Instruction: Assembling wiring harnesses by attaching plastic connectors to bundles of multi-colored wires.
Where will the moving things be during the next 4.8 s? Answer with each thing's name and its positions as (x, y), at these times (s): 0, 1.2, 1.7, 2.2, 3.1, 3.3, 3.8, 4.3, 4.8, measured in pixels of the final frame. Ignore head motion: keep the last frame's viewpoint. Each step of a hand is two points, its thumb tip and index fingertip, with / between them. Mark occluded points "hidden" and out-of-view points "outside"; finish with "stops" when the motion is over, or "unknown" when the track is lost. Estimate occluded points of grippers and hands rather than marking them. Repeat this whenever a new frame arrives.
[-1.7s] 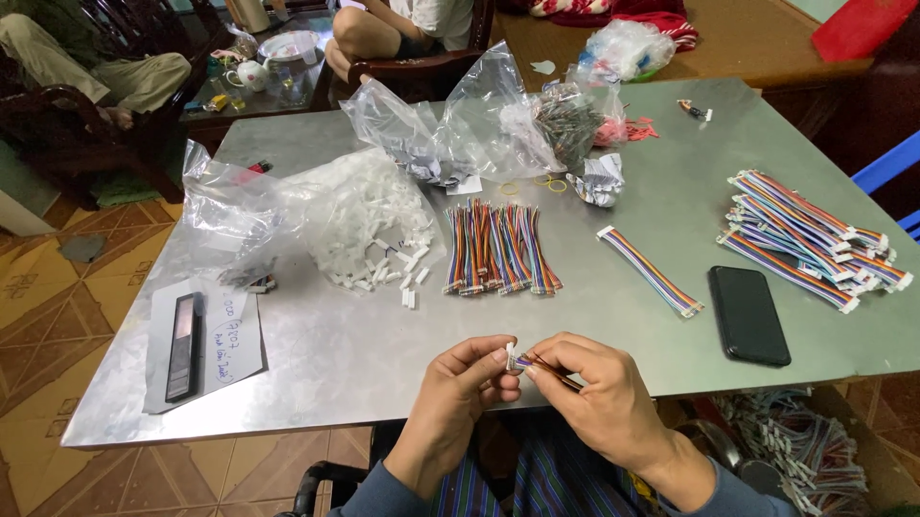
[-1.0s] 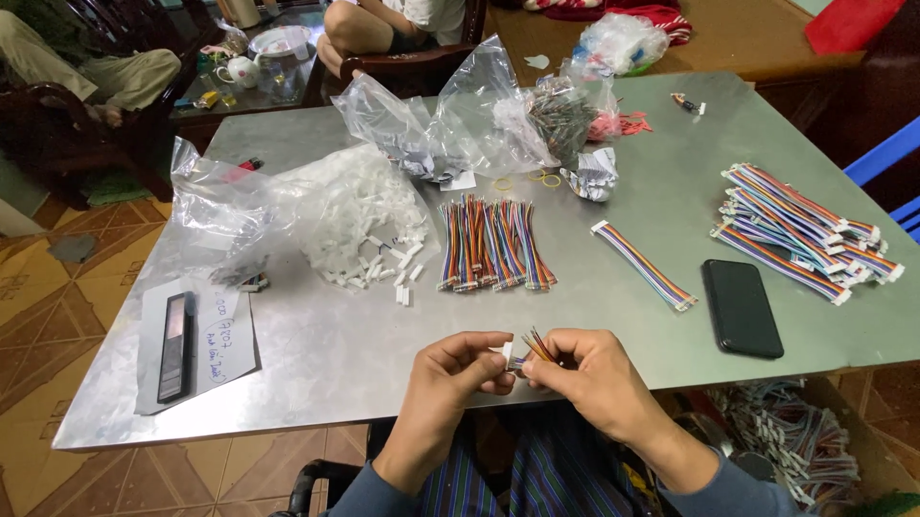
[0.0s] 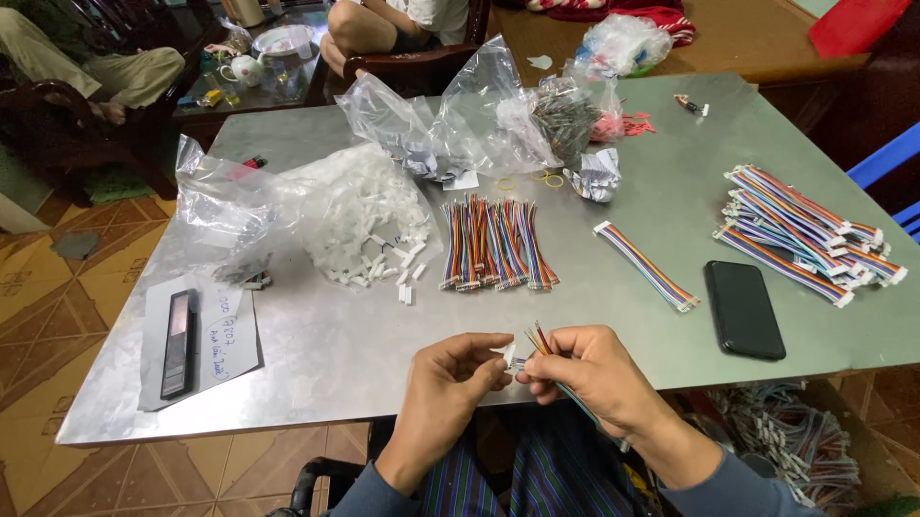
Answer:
multi-colored wire bundle: (572, 395) (553, 371) (554, 369) (554, 369) (548, 370) (548, 368) (547, 369) (545, 362) (544, 361)
left hand: (505, 362)/(513, 340) (501, 355)/(506, 336) (498, 353)/(506, 334) (500, 353)/(508, 336) (500, 352)/(506, 334) (500, 353)/(506, 336) (499, 355)/(508, 340) (496, 349)/(505, 336) (503, 340)/(511, 360)
right hand: (524, 366)/(533, 377) (515, 362)/(529, 377) (515, 362)/(526, 371) (516, 365)/(534, 373) (513, 364)/(526, 378) (514, 363)/(519, 374) (514, 361)/(515, 373) (512, 354)/(519, 375) (512, 352)/(523, 374)

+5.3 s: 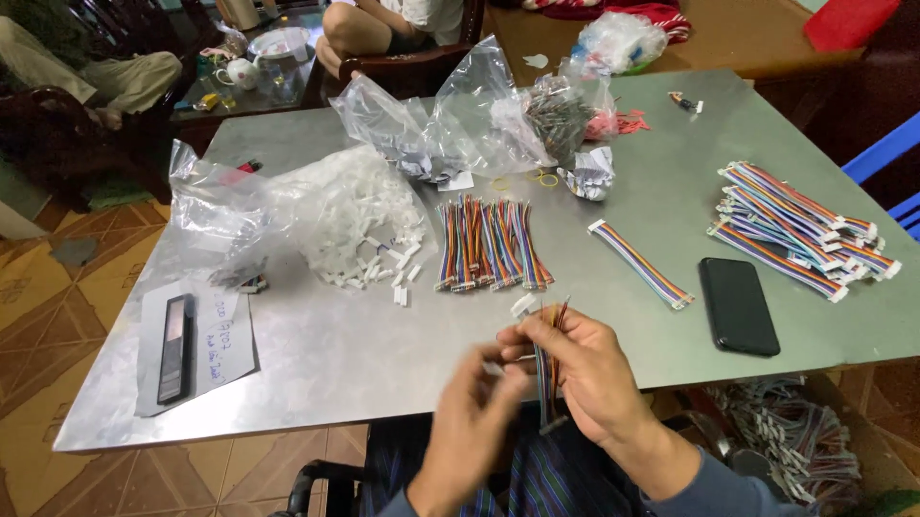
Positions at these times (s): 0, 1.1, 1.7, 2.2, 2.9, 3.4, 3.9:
multi-colored wire bundle: (546, 366) (523, 334) (533, 365) (533, 440) (558, 414) (561, 414) (563, 427)
white plastic connector: (525, 304) (520, 261) (526, 290) (466, 373) (485, 386) (488, 392) (496, 361)
left hand: (528, 377)/(524, 363) (526, 397)/(514, 405) (543, 432)/(527, 442) (515, 366)/(504, 373) (495, 368)/(497, 361) (496, 376)/(497, 370) (491, 353)/(497, 346)
right hand: (525, 325)/(520, 335) (513, 367)/(524, 379) (537, 313)/(536, 316) (499, 389)/(518, 400) (516, 356)/(518, 366) (525, 344)/(530, 356) (515, 363)/(517, 375)

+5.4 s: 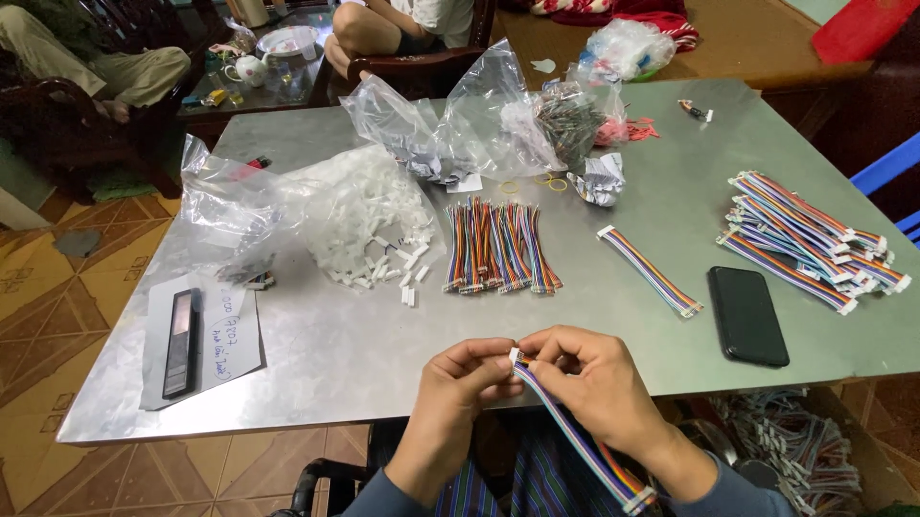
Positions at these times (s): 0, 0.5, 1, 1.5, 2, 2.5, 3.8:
multi-colored wire bundle: (581, 431) (558, 393) (554, 389) (544, 380) (541, 373) (539, 377) (540, 395)
white plastic connector: (513, 359) (509, 355) (507, 351) (502, 348) (511, 346) (497, 349) (489, 341)
left hand: (513, 361)/(516, 350) (505, 354)/(506, 340) (507, 353)/(508, 343) (507, 348)/(510, 336) (509, 342)/(517, 353) (499, 336)/(496, 365) (490, 332)/(489, 357)
right hand: (535, 364)/(541, 384) (521, 357)/(517, 368) (519, 356)/(521, 367) (519, 350)/(520, 367) (515, 355)/(508, 360) (512, 368)/(514, 385) (511, 371)/(517, 386)

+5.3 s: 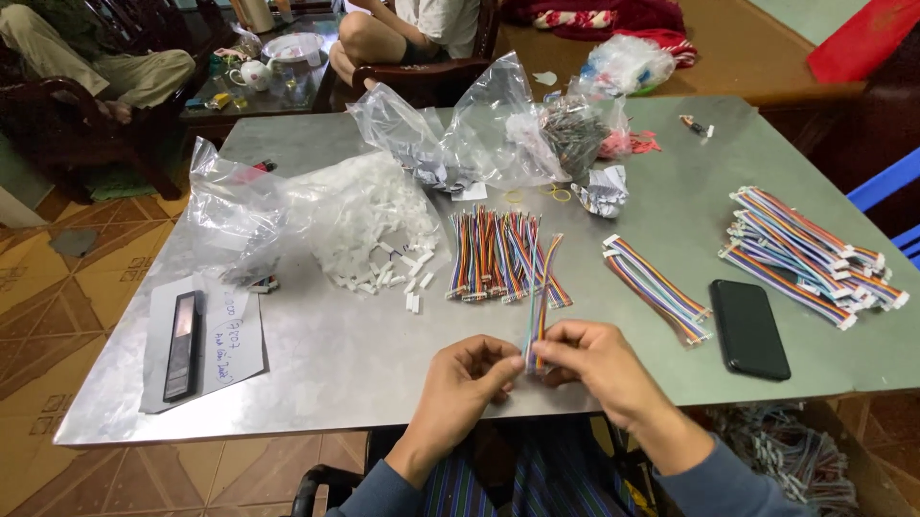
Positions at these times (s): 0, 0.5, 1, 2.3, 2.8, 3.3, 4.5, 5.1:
multi-colored wire bundle: (540, 304) (528, 313) (548, 329) (561, 414) (565, 428) (569, 392) (552, 380) (550, 383)
white plastic connector: (427, 280) (427, 280) (427, 280) (427, 280) (427, 280) (427, 280) (499, 355) (504, 359)
left hand: (520, 358)/(520, 361) (518, 372)/(513, 387) (527, 378)/(524, 396) (533, 373)/(527, 363) (523, 368)/(512, 381) (464, 323)/(445, 308) (495, 353)/(503, 338) (500, 357)/(507, 346)
right hand: (532, 347)/(537, 357) (519, 367)/(520, 377) (517, 369)/(514, 370) (525, 370)/(539, 385) (521, 393)/(536, 404) (524, 358)/(526, 365) (520, 371)/(517, 382) (518, 374)/(523, 392)

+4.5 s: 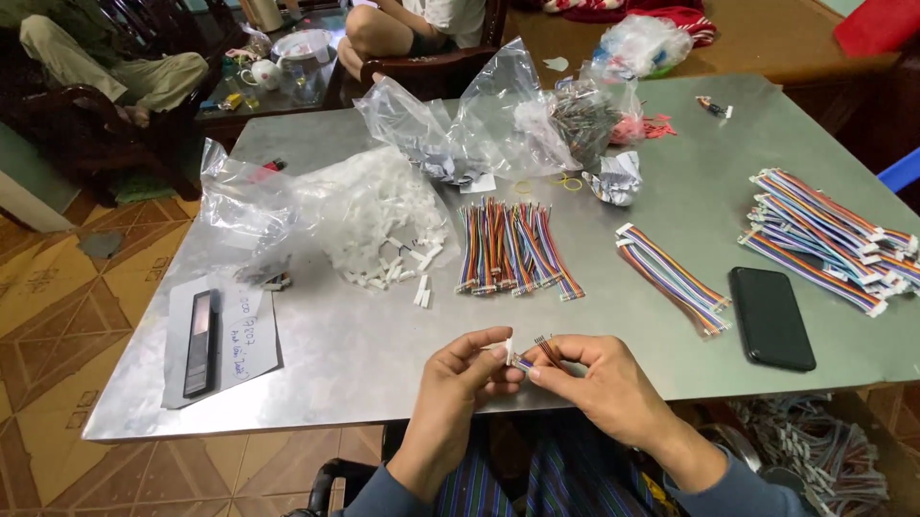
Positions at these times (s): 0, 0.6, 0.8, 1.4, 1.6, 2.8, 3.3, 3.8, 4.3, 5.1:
multi-colored wire bundle: (563, 376) (562, 379) (563, 379) (561, 379) (575, 395) (577, 385) (577, 386) (587, 400) (565, 380) (580, 364)
left hand: (505, 349)/(513, 334) (510, 353)/(517, 342) (512, 355)/(519, 344) (511, 352)/(518, 342) (513, 355)/(521, 345) (516, 361)/(525, 344) (517, 365)/(523, 344) (496, 350)/(505, 341) (523, 355)/(521, 370) (575, 406)/(575, 416)
right hand: (530, 367)/(527, 378) (528, 370)/(534, 388) (530, 370)/(554, 392) (527, 368)/(538, 390) (530, 373)/(555, 393) (534, 372)/(549, 389) (533, 368)/(570, 384) (534, 358)/(532, 367) (530, 367)/(558, 391) (574, 324)/(563, 324)

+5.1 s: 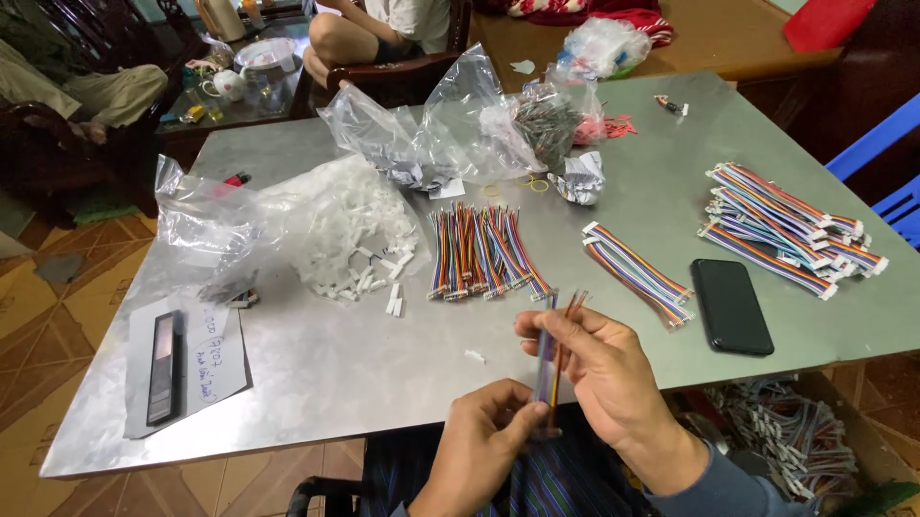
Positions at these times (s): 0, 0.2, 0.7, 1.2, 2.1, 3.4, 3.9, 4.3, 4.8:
multi-colored wire bundle: (551, 363) (528, 348) (527, 348) (541, 357) (546, 438) (552, 367) (542, 365) stops
left hand: (548, 405)/(548, 414) (527, 389)/(528, 398) (517, 383)/(521, 397) (535, 400)/(533, 413) (506, 374)/(501, 381) (475, 349)/(479, 350) (487, 350)/(492, 338) stops
right hand: (542, 323)/(531, 324) (508, 362)/(505, 361) (506, 368)/(510, 373) (524, 339)/(532, 347) (500, 395)/(523, 410) (517, 352)/(530, 368) (511, 363)/(511, 374) (510, 363)/(527, 385) (507, 366)/(533, 387)

